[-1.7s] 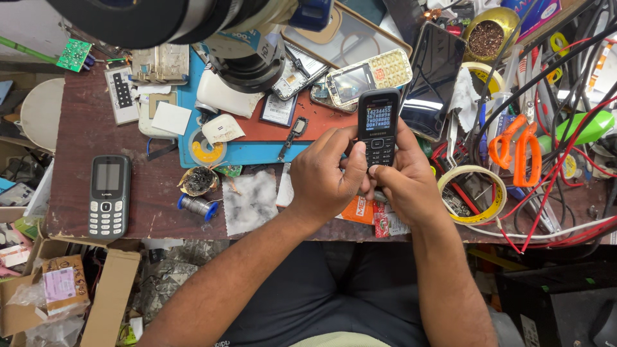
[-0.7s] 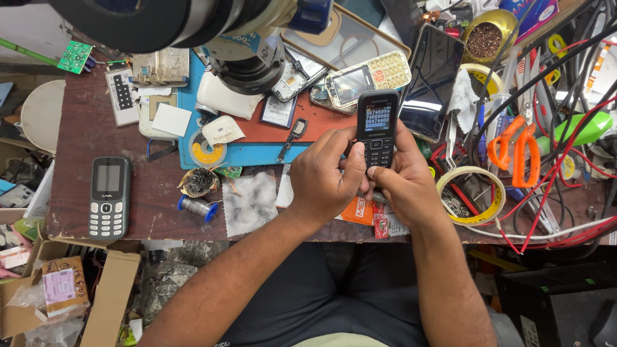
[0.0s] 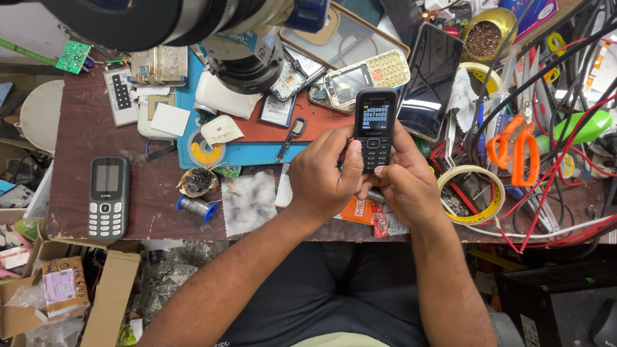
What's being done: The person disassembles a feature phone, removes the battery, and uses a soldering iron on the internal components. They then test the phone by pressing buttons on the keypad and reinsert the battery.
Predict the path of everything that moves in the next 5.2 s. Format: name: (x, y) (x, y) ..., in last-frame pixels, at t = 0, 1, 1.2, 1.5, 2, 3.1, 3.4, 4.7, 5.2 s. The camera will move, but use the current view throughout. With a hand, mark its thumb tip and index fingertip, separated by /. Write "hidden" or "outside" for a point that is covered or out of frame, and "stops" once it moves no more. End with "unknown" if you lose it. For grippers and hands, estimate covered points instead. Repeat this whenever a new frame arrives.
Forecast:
black keypad phone with grey back: (374, 130) (375, 130) (377, 132) (376, 130) (378, 131) (377, 130) (366, 138) (317, 151) (339, 144)
black and white phone battery: hidden hidden hidden hidden hidden hidden hidden (323, 158) (344, 159)
grey electric screwdriver: (377, 196) (377, 196) (377, 196) (377, 196) (377, 196) (377, 196) hidden (580, 141) (459, 178)
left hand: (357, 142)/(358, 134) (358, 142)/(359, 133) (360, 144)/(359, 134) (360, 144)/(359, 134) (360, 145)/(361, 136) (359, 145)/(362, 137) (366, 154)/(355, 122) (328, 147)/(320, 105) (353, 153)/(354, 110)
right hand: (381, 171)/(377, 111) (381, 167)/(377, 113) (384, 165)/(378, 110) (384, 167)/(380, 112) (376, 169)/(382, 112) (385, 160)/(384, 109) (364, 164)/(374, 112) (561, 160)/(556, 121) (416, 175)/(457, 157)

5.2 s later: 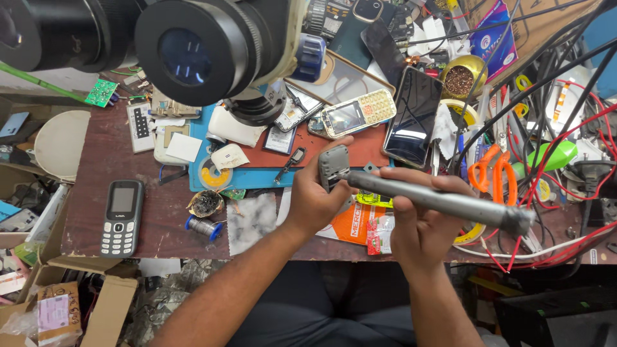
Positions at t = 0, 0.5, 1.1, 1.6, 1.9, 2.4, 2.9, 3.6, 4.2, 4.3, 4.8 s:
black and white phone battery: (339, 184) (340, 185) (341, 186) (352, 193) (348, 178) (366, 162) (363, 154) stops
grey electric screwdriver: (439, 200) (412, 102) (450, 173) (412, 97) (487, 135) (430, 128) (437, 105) (476, 171) (447, 174) (447, 174) (435, 178)
left hand: (347, 179)/(348, 140) (374, 197)/(358, 149) (363, 191)/(357, 149) (366, 200)/(358, 153) (357, 191)/(356, 150) (350, 179)/(342, 140) (301, 153)/(344, 136) (313, 151)/(354, 138) (319, 155)/(352, 140) (319, 155)/(352, 143) (314, 155)/(351, 144)
right hand: (402, 198)/(437, 182) (387, 123)/(400, 88) (416, 185)/(437, 151) (410, 104)/(407, 85) (458, 128)/(469, 112) (376, 161)/(404, 142) (403, 122)/(410, 124) (496, 195)/(515, 160) (442, 182)/(483, 168) (441, 181)/(478, 169) (437, 192)/(467, 171)

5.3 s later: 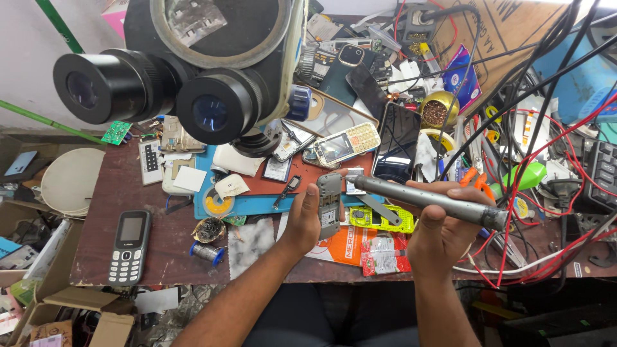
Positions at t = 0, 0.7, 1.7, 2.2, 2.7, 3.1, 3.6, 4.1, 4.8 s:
black keypad phone with grey back: (329, 204) (319, 189) (333, 192) (329, 190) (329, 188) (329, 190) (325, 191) (349, 216) (398, 199)
grey electric screwdriver: (427, 200) (447, 202) (389, 224) (381, 206) (383, 210) (440, 216) (441, 201) (439, 208) (452, 211)
left hand: (310, 185)/(344, 171) (347, 200)/(339, 175) (351, 201)/(345, 169) (348, 200)/(340, 171) (348, 200)/(338, 174) (351, 201)/(343, 174) (353, 203)/(342, 178) (364, 220)/(361, 201) (319, 180)/(325, 156)
right hand: (432, 212)/(457, 191) (486, 203)/(484, 193) (395, 243)/(429, 219) (384, 219)/(413, 200) (385, 221)/(414, 198) (453, 232)/(473, 213) (474, 198)/(473, 190) (403, 202)/(416, 193) (410, 205)/(433, 197)

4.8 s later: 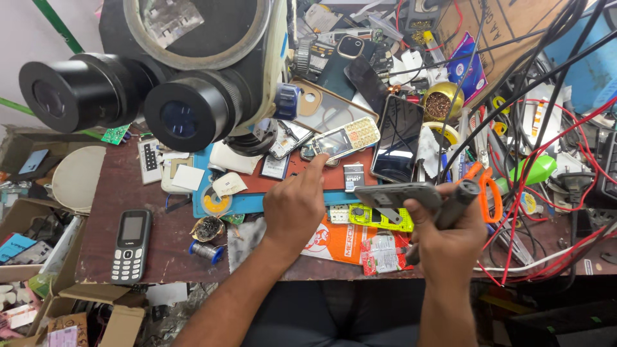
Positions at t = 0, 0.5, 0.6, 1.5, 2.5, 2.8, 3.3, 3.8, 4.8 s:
black keypad phone with grey back: (397, 197) (388, 203) (376, 203) (322, 184) (312, 203) (325, 202) (343, 223) (356, 214) (322, 227)
grey electric screwdriver: (450, 212) (437, 215) (419, 208) (427, 172) stops
flat metal pry tool: (390, 214) (390, 214) (390, 214) (390, 214) (350, 227) (371, 223) (356, 202) (352, 214) (343, 247)
left hand: (318, 178)/(322, 153) (326, 175)/(326, 164) (354, 199)/(347, 169) (317, 175)/(332, 148) (279, 160)/(311, 177) (302, 160)/(313, 172) (331, 183)/(328, 181) (351, 205)/(346, 188) (296, 201)/(325, 220)
right hand: (409, 203)/(434, 195) (398, 203)/(419, 192) (384, 203)/(399, 190) (378, 186)/(390, 179) (352, 235)/(352, 222) (369, 229)/(372, 215) (351, 209)/(351, 198) (363, 224)/(369, 219) (347, 250)/(351, 240)

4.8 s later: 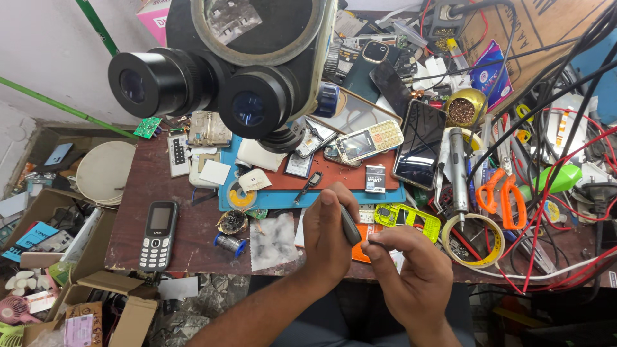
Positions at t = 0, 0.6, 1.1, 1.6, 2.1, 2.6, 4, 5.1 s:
black keypad phone with grey back: (349, 224) (350, 234) (354, 240) (359, 246) (358, 247) (356, 250) (338, 262) (347, 265)
flat metal pry tool: (370, 244) (393, 264) (398, 271) (369, 253) (368, 254) (368, 254) hidden hidden
left hand: (325, 196)/(351, 217) (334, 203)/(348, 221) (344, 208)/(350, 227) (349, 216)/(345, 231) (347, 224)/(346, 234) (346, 235)/(351, 233) (315, 231)/(337, 244) (334, 244)/(339, 248)
right hand: (372, 248)/(376, 238) (366, 253)/(371, 244) (370, 257)/(375, 248) (370, 254)/(379, 248) (373, 252)/(378, 244) (370, 257)/(377, 246) (362, 283)/(370, 269) (366, 271)/(372, 262)

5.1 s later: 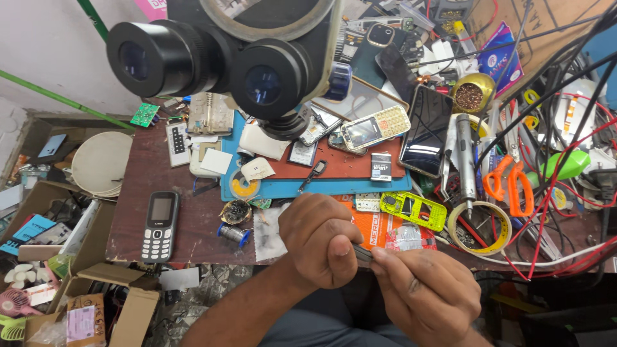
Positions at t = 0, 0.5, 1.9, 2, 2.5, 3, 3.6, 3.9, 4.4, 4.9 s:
black keypad phone with grey back: (361, 253) (368, 251) (356, 257) (355, 257) (347, 281) (318, 247) (410, 228) (399, 249) (384, 253) (410, 245)
left hand: (348, 231)/(351, 236) (357, 238)/(359, 232) (337, 217)/(360, 245) (334, 224)/(356, 243) (319, 259)/(347, 263) (264, 236)/(309, 241) (423, 268)/(410, 205) (423, 283)/(405, 233) (407, 282)/(391, 229) (414, 247)/(412, 225)
right hand: (377, 259)/(383, 249) (380, 255)/(389, 243) (360, 279)/(381, 268) (362, 274)/(379, 268) (350, 299)/(386, 304) (358, 266)/(394, 233) (413, 242)/(432, 221) (407, 264)/(427, 239) (430, 260)/(422, 207) (449, 249)/(446, 236)

